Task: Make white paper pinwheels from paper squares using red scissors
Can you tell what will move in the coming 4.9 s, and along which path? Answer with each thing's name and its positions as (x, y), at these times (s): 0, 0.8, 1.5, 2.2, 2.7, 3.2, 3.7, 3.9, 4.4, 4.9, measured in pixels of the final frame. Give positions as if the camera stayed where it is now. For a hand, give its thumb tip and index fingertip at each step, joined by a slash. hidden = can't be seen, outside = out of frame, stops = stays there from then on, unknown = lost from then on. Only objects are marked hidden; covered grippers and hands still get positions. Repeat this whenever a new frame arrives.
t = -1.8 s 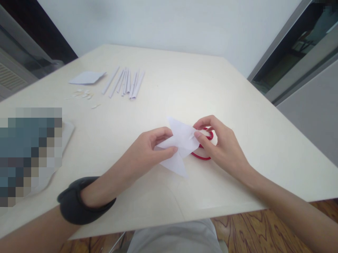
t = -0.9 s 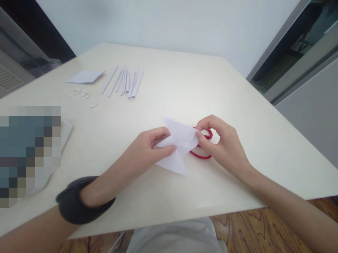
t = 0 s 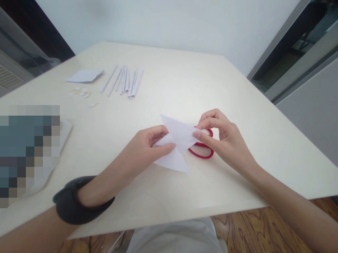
white paper pinwheel: (177, 143) (177, 143) (178, 146) (179, 147) (179, 150) (180, 152) (180, 152) (180, 152) (181, 151) (182, 149)
left hand: (177, 145)/(183, 134) (176, 144)/(181, 139) (178, 146)/(180, 143) (179, 148)/(183, 144) (177, 151)/(182, 144) (178, 154)/(182, 147) (181, 153)/(181, 145) (183, 153)/(180, 147) (185, 154)/(182, 147) (185, 152)/(179, 145)
right hand: (195, 134)/(195, 135) (204, 134)/(198, 136) (187, 147)/(191, 145) (193, 139)/(188, 136) (188, 147)/(187, 149) (187, 148)/(185, 149) (184, 150)/(185, 150) (184, 149)/(186, 150) (184, 149)/(183, 144) (184, 148)/(188, 136)

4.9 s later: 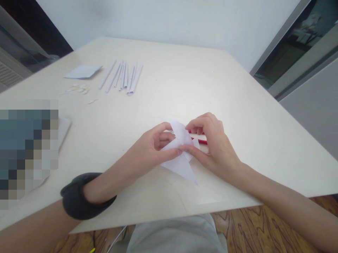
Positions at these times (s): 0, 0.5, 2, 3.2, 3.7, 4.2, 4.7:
white paper pinwheel: (182, 145) (181, 145) (180, 146) (175, 141) stops
left hand: (184, 149)/(179, 141) (183, 145)/(181, 134) (182, 149)/(176, 142) (183, 146)/(178, 138) (179, 139)/(178, 127) (179, 138)/(178, 127) (175, 138)/(173, 126)
right hand: (184, 145)/(188, 133) (185, 143)/(190, 138) (188, 146)/(189, 141) (176, 166)/(176, 161) (169, 174)/(172, 163) (168, 166)/(172, 160) (168, 170)/(176, 162)

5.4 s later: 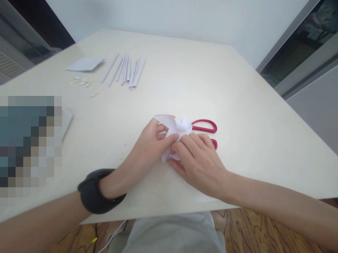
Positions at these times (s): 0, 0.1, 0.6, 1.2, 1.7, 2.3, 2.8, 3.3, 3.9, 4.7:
left hand: (180, 132)/(176, 119) (180, 132)/(176, 119) (178, 130)/(176, 117) (181, 130)/(177, 116) (178, 130)/(176, 117) (179, 130)/(178, 117) (177, 129)/(175, 114) (180, 133)/(179, 117) (181, 135)/(183, 122) (183, 138)/(185, 121)
right hand: (173, 156)/(176, 153) (176, 155)/(176, 154) (179, 155)/(176, 158) (180, 156)/(176, 157) (181, 154)/(176, 154) (179, 158)/(176, 158) (182, 149)/(182, 151) (192, 140)/(192, 140) (188, 142)/(188, 142) (189, 140)/(189, 139)

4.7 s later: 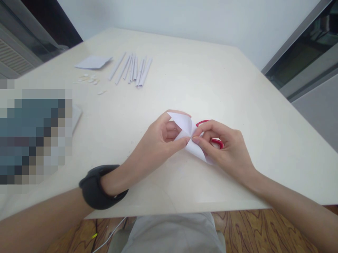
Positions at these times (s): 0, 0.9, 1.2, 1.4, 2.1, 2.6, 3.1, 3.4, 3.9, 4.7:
white paper pinwheel: (189, 134) (191, 138) (191, 138) (191, 138) (187, 136) (184, 135) (183, 138) (183, 140) (182, 139) (185, 149)
small white pin: (102, 93) (102, 93) (102, 93) (102, 93) (102, 93) (102, 93) hidden hidden hidden (189, 145)
left hand: (190, 137)/(192, 120) (191, 140)/(192, 119) (190, 140)/(192, 120) (191, 141)/(193, 121) (187, 138)/(188, 122) (185, 139)/(192, 127) (182, 141)/(189, 129) (181, 142)/(187, 132) (184, 143)/(191, 132) (183, 149)/(196, 141)
right hand: (196, 140)/(196, 139) (196, 138)/(196, 140) (197, 139)/(196, 141) (197, 139)/(196, 140) (205, 128)/(204, 127) (190, 96)/(186, 97) (96, 91)/(94, 85) (126, 104)/(122, 100) (189, 105)/(183, 106) (197, 141)/(195, 146)

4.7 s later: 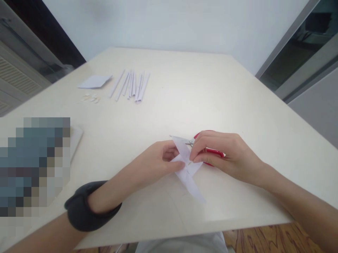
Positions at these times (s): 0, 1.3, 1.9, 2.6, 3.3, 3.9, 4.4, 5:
white paper pinwheel: (186, 165) (186, 167) (184, 166) (182, 166) (183, 163) (185, 149) (184, 150) (186, 144)
left hand: (184, 165)/(197, 155) (186, 164)/(197, 155) (184, 166)/(193, 160) (184, 167)/(194, 155) (185, 162)/(196, 153) (177, 137)/(185, 140) (191, 157)/(195, 143) (185, 148)/(184, 134)
right hand: (198, 156)/(196, 163) (194, 158)/(193, 164) (192, 161)/(192, 166) (192, 161)/(192, 168) (196, 156)/(190, 160) (201, 146)/(196, 150) (199, 149)/(196, 150) (201, 145)/(196, 146)

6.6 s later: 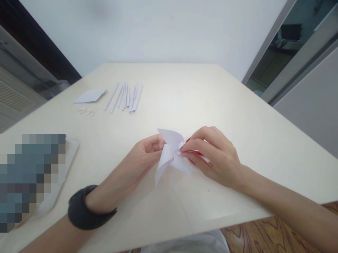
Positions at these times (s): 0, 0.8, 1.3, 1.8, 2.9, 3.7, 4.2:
white paper pinwheel: (173, 153) (179, 140) (181, 137) (180, 138) (182, 137) (184, 132) (190, 131)
rolled white paper stick: (138, 98) (138, 98) (138, 98) (137, 98) (148, 124) (138, 141) (137, 168)
left hand: (173, 154)/(166, 153) (165, 139)/(161, 142) (145, 127)/(145, 125) (138, 112)/(135, 104) (150, 107)/(152, 106) (162, 112)/(161, 109) (174, 137)/(179, 128)
right hand: (187, 152)/(184, 153) (190, 141)/(189, 141) (192, 137)/(190, 138) (191, 138)/(189, 139) (193, 137)/(190, 139) (196, 134)/(193, 135) (201, 135)/(200, 137)

